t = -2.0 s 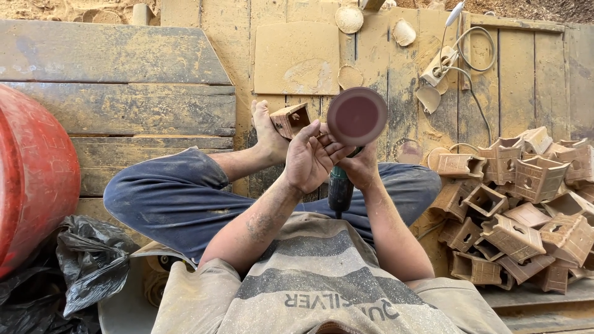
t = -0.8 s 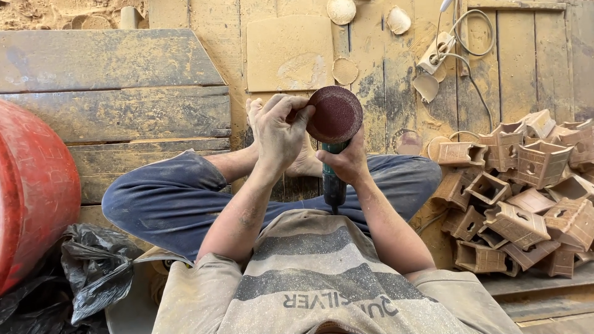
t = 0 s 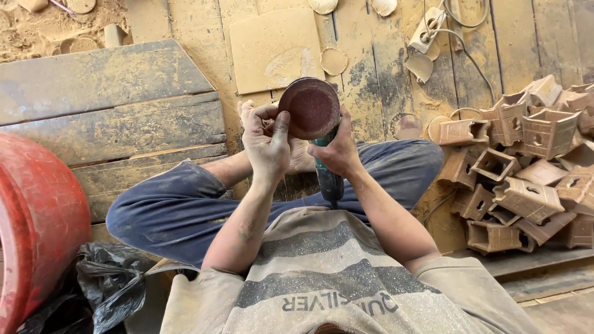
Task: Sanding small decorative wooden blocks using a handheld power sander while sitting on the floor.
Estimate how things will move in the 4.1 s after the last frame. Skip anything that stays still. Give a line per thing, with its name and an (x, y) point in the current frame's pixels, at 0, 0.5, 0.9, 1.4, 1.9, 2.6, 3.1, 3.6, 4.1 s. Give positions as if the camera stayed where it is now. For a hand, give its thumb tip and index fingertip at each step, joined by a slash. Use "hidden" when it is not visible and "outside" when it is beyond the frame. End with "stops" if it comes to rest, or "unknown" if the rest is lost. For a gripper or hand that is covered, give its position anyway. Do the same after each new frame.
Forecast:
green angle grinder sander: (324, 148) (322, 143) (320, 142) (317, 141) (316, 140) (316, 138) (323, 158) (306, 188) (309, 204)
maroon sanding disc: (309, 109) (304, 109) (296, 110) (293, 112) (292, 111) (287, 108) hidden hidden hidden
left hand: (288, 112)/(284, 109) (281, 112)/(274, 112) (275, 113)/(268, 115) (274, 110)/(263, 106) (268, 110)/(259, 102) (312, 116)/(286, 76) (215, 138)/(276, 103) (219, 132)/(275, 115) (204, 143)/(242, 135)
right hand: (302, 145)/(336, 102) (303, 145)/(337, 101) (301, 148)/(333, 104) (297, 149)/(328, 104) (298, 150)/(326, 107) (296, 149)/(329, 106) (308, 188)/(328, 124) (298, 205)/(321, 160) (298, 208)/(302, 200)

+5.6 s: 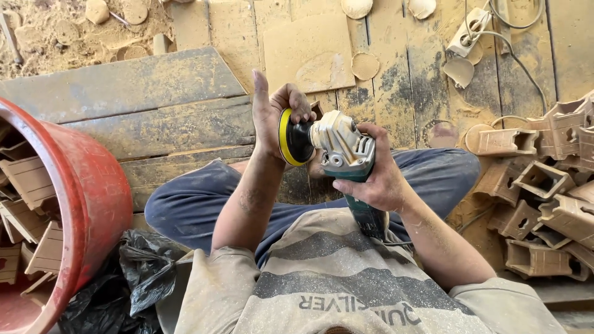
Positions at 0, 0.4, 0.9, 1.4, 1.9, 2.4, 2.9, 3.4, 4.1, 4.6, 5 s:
green angle grinder sander: (349, 167) (368, 149) (391, 135) (394, 127) (399, 124) (394, 131) (378, 146) (370, 155) (366, 158) (361, 156) (357, 156)
maroon sanding disc: hidden hidden (361, 80) (378, 68) (379, 68) hidden hidden hidden hidden hidden hidden
hollow carved wooden block: (315, 110) (315, 110) (315, 110) (315, 110) (315, 110) (309, 121) (301, 117) (304, 122) (304, 119) (302, 125) (301, 127)
left hand: (254, 77)/(294, 107) (289, 81)/(319, 105) (388, 204)/(375, 157) (370, 207)/(363, 156) (367, 206)/(364, 155) (309, 125)/(291, 116) (296, 112)/(293, 101) (313, 113)/(321, 111) (323, 107)/(320, 116) (322, 111)/(311, 119) (325, 112)/(317, 119)
right hand: (333, 189)/(356, 131) (365, 166)/(371, 99) (387, 141)/(378, 116) (398, 119)/(390, 102) (394, 117)/(403, 94) (365, 140)/(416, 96) (360, 156)/(395, 111) (356, 166)/(379, 128) (358, 169)/(374, 136) (354, 168)/(368, 135) (349, 167)/(363, 136)

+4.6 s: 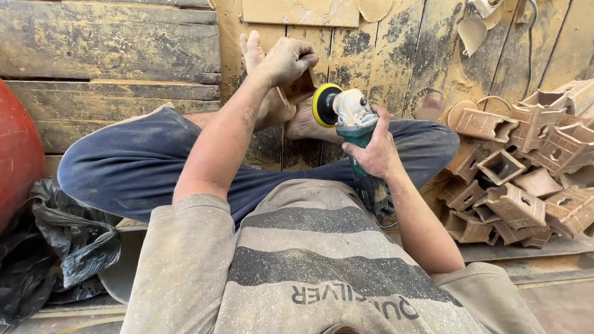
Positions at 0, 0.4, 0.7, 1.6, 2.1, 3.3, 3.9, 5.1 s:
green angle grinder sander: (356, 133) (352, 131) (353, 129) (355, 129) (354, 130) (344, 137) (349, 137) (349, 134)
hollow carved wooden block: (297, 85) (295, 87) (298, 87) (298, 88) (299, 92) (308, 78) stops
left hand: (316, 59)/(301, 68) (319, 61)/(308, 69) (321, 59)/(308, 69) (325, 63)/(315, 73) (326, 66)/(316, 75) (323, 47)/(311, 51) (327, 45)/(312, 52) (327, 45)/(320, 56)
right hand: (345, 145)/(370, 109) (340, 143)/(363, 107) (342, 141)/(367, 107) (343, 141)/(370, 109) (342, 143)/(367, 110) (333, 150)/(356, 117) (337, 150)/(361, 116) (338, 147)/(362, 115)

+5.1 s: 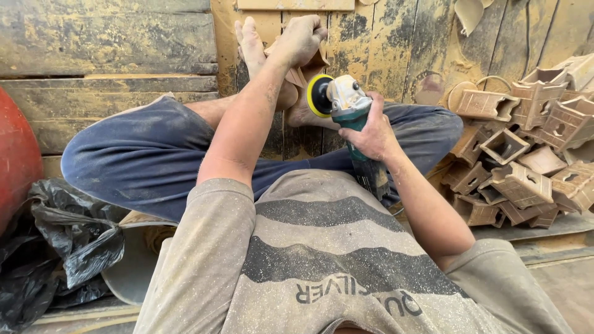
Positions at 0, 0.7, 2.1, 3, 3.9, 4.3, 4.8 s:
green angle grinder sander: (352, 117) (373, 122) (356, 113) (359, 111) (349, 121) stops
hollow carved wooden block: (306, 63) (292, 54) (297, 74) (298, 78) (308, 64) stops
left hand: (325, 28)/(318, 40) (290, 58)/(278, 39) (319, 45)/(307, 56) (322, 48)/(310, 57) (323, 28)/(312, 40) (326, 29)/(314, 41) (328, 32)/(317, 44)
right hand: (341, 131)/(364, 96) (360, 135)/(388, 103) (346, 126)/(368, 92) (347, 125)/(373, 92) (340, 137)/(361, 101) stops

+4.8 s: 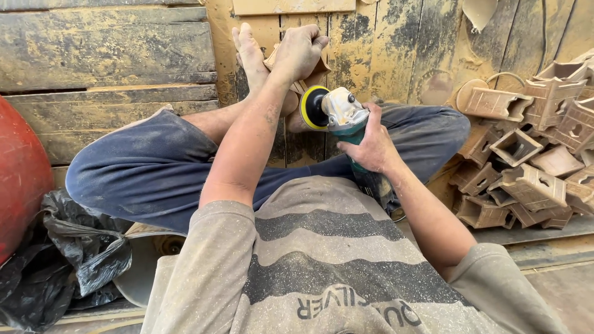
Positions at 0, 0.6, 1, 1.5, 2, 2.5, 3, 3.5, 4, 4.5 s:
green angle grinder sander: (351, 129) (371, 132) (390, 134) (378, 134) (348, 128) (361, 124) (359, 125) (347, 112) (353, 110) (381, 119)
hollow carved wooden block: (304, 71) (308, 78) (302, 96) (297, 86) (292, 85) (295, 86) (294, 86) (289, 89) (293, 89) (292, 76)
left hand: (326, 38)/(314, 51) (323, 39)/(311, 58) (303, 124)/(280, 63) (286, 108)/(288, 68) (291, 96)/(282, 73) (292, 101)/(285, 73) (294, 99)/(284, 74) (295, 99)/(287, 74) (290, 101)/(285, 75) (293, 81)/(285, 61)
right hand: (341, 144)/(362, 108) (359, 148)/(384, 111) (373, 142)/(409, 110) (365, 148)/(392, 113) (340, 145)/(360, 107) (351, 138)/(374, 105) (350, 141)/(373, 104) (335, 127)/(359, 87) (336, 125)/(364, 85) (365, 130)/(400, 98)

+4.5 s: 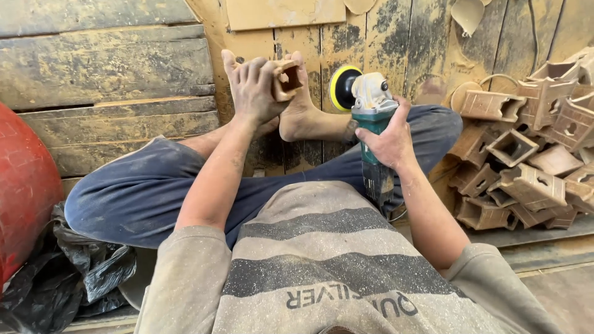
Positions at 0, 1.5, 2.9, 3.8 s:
green angle grinder sander: (374, 119) (361, 130) (338, 121) (367, 119)
hollow carved wooden block: (286, 80) (288, 91) (283, 96) (281, 91)
left hand: (287, 85)/(278, 66) (284, 109)/(276, 85) (284, 109)/(276, 82) (270, 112)/(264, 80)
right hand: (358, 130)/(392, 98) (348, 146)/(373, 110) (325, 133)/(348, 95) (352, 131)/(387, 98)

